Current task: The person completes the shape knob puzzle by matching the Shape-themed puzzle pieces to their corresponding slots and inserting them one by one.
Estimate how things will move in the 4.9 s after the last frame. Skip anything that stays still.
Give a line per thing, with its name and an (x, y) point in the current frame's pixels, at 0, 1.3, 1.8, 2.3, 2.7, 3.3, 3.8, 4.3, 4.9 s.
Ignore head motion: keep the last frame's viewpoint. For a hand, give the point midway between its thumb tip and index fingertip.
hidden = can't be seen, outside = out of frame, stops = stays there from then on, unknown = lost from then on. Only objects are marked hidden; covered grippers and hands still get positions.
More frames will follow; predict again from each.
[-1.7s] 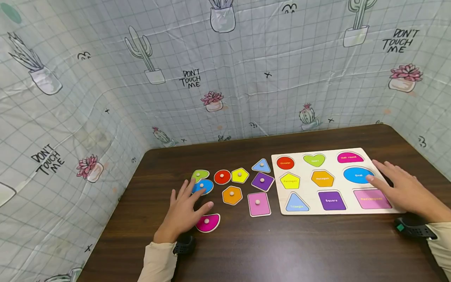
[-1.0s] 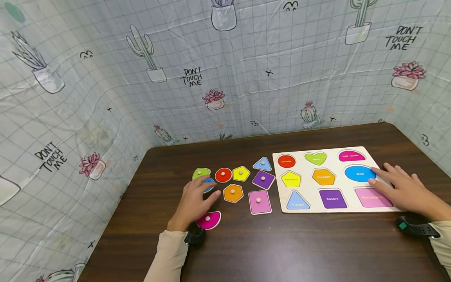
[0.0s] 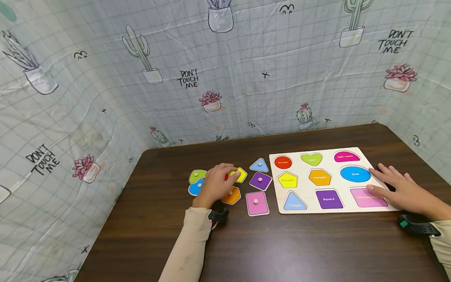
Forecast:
wooden shape puzzle board: (325, 180) (325, 180) (325, 180) (325, 180) (325, 180) (325, 180) (324, 180) (321, 177) (317, 174)
left hand: (240, 171) (261, 162) (262, 162) (262, 163) (262, 163) (259, 158) (258, 158) stops

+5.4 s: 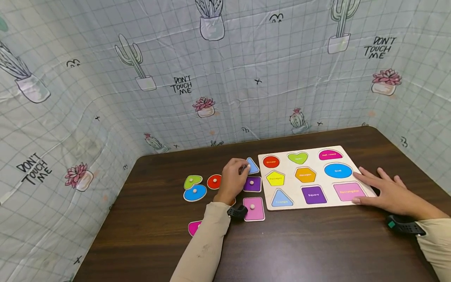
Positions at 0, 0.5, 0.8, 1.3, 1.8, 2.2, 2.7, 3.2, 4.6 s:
light blue triangle puzzle piece: (252, 167) (252, 167) (254, 168) (259, 171) (261, 174) (265, 178) (272, 184) (275, 188) (281, 195)
left hand: (251, 165) (253, 166) (254, 167) (260, 170) (261, 174) (265, 178) (271, 184) (274, 187) (280, 193)

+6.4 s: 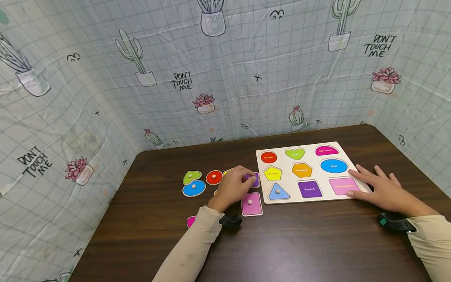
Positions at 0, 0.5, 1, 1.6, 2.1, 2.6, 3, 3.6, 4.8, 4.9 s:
left hand: (257, 177) (246, 175) (250, 174) stops

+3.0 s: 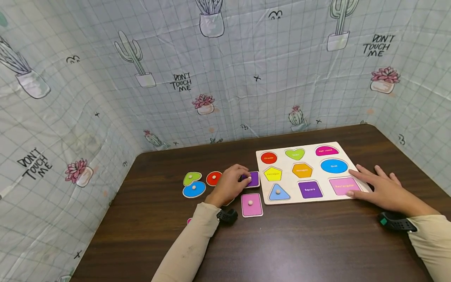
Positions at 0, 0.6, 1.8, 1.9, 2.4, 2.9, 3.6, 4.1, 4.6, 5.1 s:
purple square puzzle piece: (251, 179) (251, 178) (250, 176) (250, 176) (256, 177) (265, 177) (277, 179) (292, 182) (301, 183) (306, 184)
left hand: (253, 177) (253, 176) (252, 175) (252, 175) (258, 176) (266, 177) (278, 178) (291, 181) (300, 181) (305, 183)

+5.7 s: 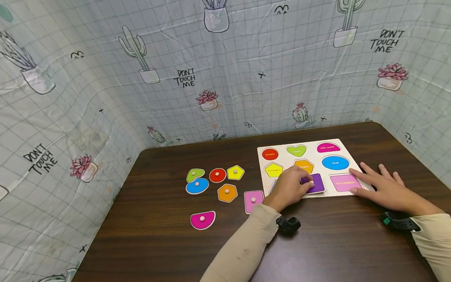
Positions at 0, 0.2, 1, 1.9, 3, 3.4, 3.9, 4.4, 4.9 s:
left hand: (313, 182) (313, 183) (312, 181) (312, 183) (305, 183) (287, 183) (263, 189) (252, 191) (253, 196)

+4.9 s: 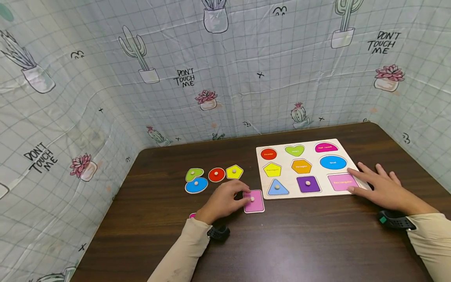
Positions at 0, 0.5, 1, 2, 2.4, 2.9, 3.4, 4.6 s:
pink rectangle puzzle piece: (254, 201) (255, 202) (255, 202) (262, 194) (264, 188) (273, 181) (284, 178) (300, 179)
left hand: (252, 195) (255, 196) (256, 198) (261, 190) (263, 183) (272, 178) (285, 176) (298, 176)

